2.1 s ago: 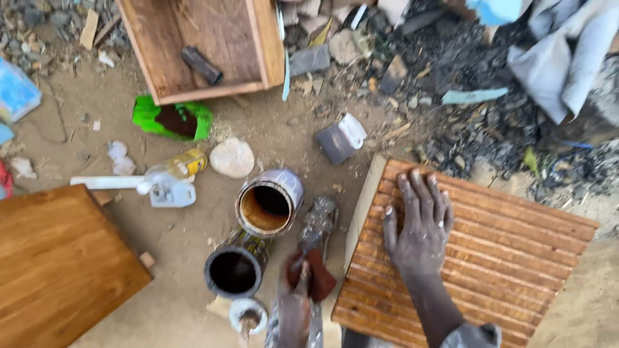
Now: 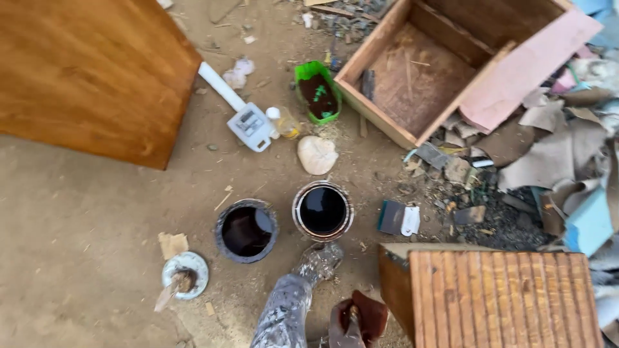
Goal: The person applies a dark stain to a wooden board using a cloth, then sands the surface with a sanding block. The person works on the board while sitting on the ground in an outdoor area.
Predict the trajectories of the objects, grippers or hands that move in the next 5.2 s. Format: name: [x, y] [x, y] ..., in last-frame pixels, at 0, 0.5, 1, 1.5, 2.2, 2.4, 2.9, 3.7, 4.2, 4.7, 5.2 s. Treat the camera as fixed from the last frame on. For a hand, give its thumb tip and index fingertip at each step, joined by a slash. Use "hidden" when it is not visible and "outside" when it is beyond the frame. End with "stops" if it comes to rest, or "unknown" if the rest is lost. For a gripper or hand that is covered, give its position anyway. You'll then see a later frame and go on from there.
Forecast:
stained wooden drawer with grooved front: hidden hidden [391, 22] outside [283, 2] stops
dark brown staining cloth: [368, 314] [365, 303] [361, 205] [270, 24] [275, 44] [275, 58] [322, 195] [329, 258] hidden hidden hidden
left hand: [356, 308]/[355, 299] [355, 310]/[354, 298] [367, 190]/[381, 176] [276, 18]/[280, 24] [266, 33]/[263, 43] [266, 57]/[264, 54] [314, 199]/[308, 205] [328, 254]/[332, 245] [413, 284]/[411, 276] [400, 250]/[400, 249] [393, 232]/[379, 226]

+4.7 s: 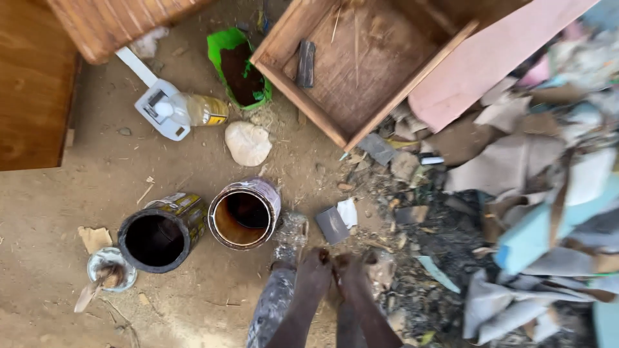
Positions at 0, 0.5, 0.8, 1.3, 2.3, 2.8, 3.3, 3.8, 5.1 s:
wooden drawer with grooved front and pale sides: [372, 53] [372, 53] [372, 53] [374, 35] [400, 341] outside outside outside outside
folded dark grey sandpaper: [331, 225] [329, 215] [301, 201] [292, 249] [300, 179] outside outside outside [268, 338]
left hand: [325, 255]/[325, 254] [324, 231]/[312, 221] [318, 201]/[320, 206] [309, 250]/[313, 255] [330, 202]/[329, 163] outside outside outside outside/[267, 324]
right hand: [357, 244]/[337, 250] [324, 237]/[326, 234] [319, 236]/[336, 208] [339, 139]/[350, 136] outside outside outside outside outside

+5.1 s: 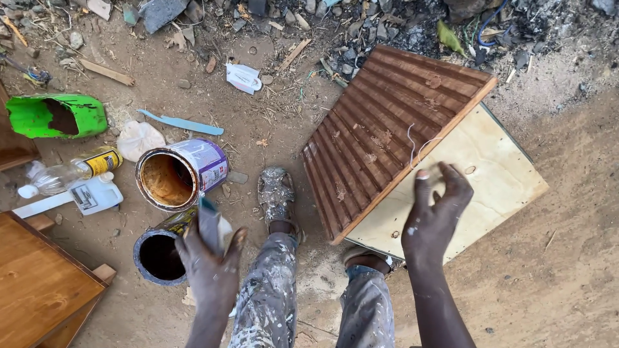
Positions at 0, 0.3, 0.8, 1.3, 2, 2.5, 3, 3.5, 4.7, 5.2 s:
wooden drawer with grooved front and pale sides: [416, 155] [407, 154] [319, 84] [296, 118] [285, 113] [300, 125] [292, 117] [290, 156] stops
folded dark grey sandpaper: [210, 224] [304, 213] [180, 217] [230, 150] [237, 147] [254, 160] [234, 135] [136, 254] [181, 232] [177, 243]
left hand: [245, 236]/[202, 217] [327, 208]/[320, 226] [232, 240]/[198, 207] [264, 173]/[212, 163] [265, 163]/[198, 153] [277, 183]/[233, 178] [260, 155]/[211, 147] [163, 244]/[113, 232] [199, 246]/[175, 227] [199, 258]/[163, 236]
right hand: [417, 172]/[439, 166] [384, 164]/[397, 181] [346, 217]/[351, 223] [282, 198]/[285, 186] [276, 164]/[287, 120] [282, 175]/[297, 130] [281, 169]/[290, 129] [284, 184]/[287, 155] [277, 214]/[295, 169] [278, 215]/[296, 172]

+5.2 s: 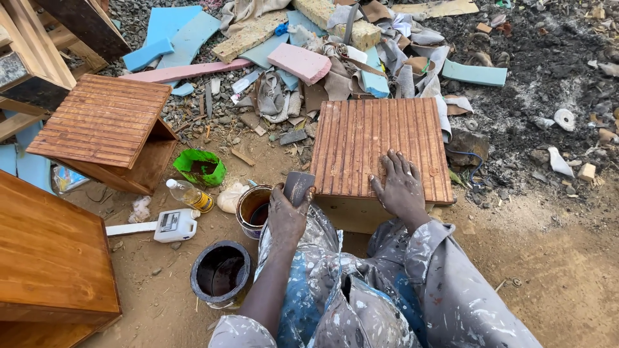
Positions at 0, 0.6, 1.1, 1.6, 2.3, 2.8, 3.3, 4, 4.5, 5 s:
folded dark grey sandpaper: [298, 188] [301, 187] [298, 188] [320, 183] [308, 194] [308, 174] [324, 140] [324, 134] [325, 131] [352, 89]
left hand: [312, 193]/[283, 191] [314, 191]/[287, 189] [292, 180]/[304, 188] [332, 200]/[306, 183] [321, 199]/[307, 189] [315, 185]/[295, 173] [325, 154]/[309, 140] [331, 147]/[314, 131] [327, 146]/[311, 133] [355, 101]/[343, 83]
right hand: [371, 176]/[384, 159] [371, 176]/[383, 159] [372, 175]/[384, 158] [328, 179]/[339, 179] [325, 177]/[316, 164] [347, 163]/[353, 152] [348, 163]/[353, 149] [341, 168]/[352, 150] [340, 176]/[351, 156] [340, 185]/[349, 157]

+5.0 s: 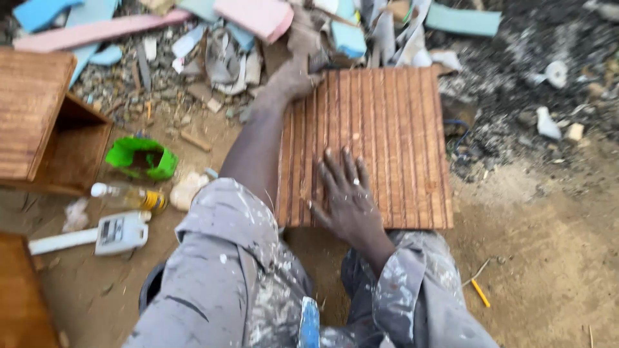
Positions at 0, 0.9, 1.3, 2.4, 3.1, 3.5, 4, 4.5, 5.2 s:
wooden drawer with grooved front and pale sides: [366, 150] [337, 150] [318, 195] [292, 184] [319, 187] [312, 181] [317, 182] [320, 176] [320, 177]
folded dark grey sandpaper: [317, 62] [228, 170] [278, 301] [430, 158] [399, 179] [415, 163] [383, 215] [354, 265] [396, 205]
left hand: [322, 80]/[305, 54] [253, 187]/[241, 185] [286, 278]/[288, 273] [428, 174]/[413, 151] [403, 195]/[385, 172] [404, 185]/[397, 158] [384, 234]/[370, 195] [359, 291]/[347, 250] [388, 229]/[380, 208]
right hand: [309, 200]/[317, 160] [402, 128]/[409, 143] [375, 131]/[382, 130] [403, 183]/[406, 167] [425, 154]/[409, 147] [420, 153]/[407, 155] [421, 152]/[413, 164] [426, 149]/[419, 168] [412, 163]/[427, 155]

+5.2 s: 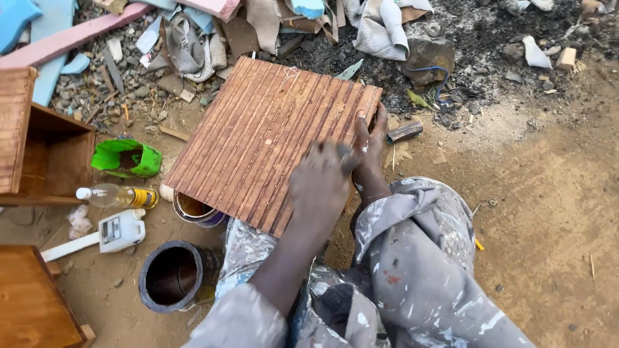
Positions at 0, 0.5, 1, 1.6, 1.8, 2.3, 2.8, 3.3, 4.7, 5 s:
folded dark grey sandpaper: [346, 159] [348, 161] [330, 204] [372, 89] [347, 144] [360, 103] [392, 60] [337, 157] [296, 226] [315, 187]
left hand: [342, 184]/[331, 164] [340, 186]/[331, 172] [332, 227]/[317, 207] [372, 104]/[360, 93] [352, 150]/[340, 134] [361, 106]/[358, 98] [372, 79]/[373, 73] [336, 174]/[327, 157] [303, 255]/[278, 214] [315, 209]/[302, 184]
right hand: [359, 113]/[380, 102] [356, 110]/[375, 102] [362, 109]/[373, 104] [378, 112]/[368, 105] [377, 116]/[366, 111] [376, 116]/[365, 112] [377, 116]/[372, 106] [371, 99]/[370, 98] [347, 97]/[360, 100] [344, 95]/[361, 99]

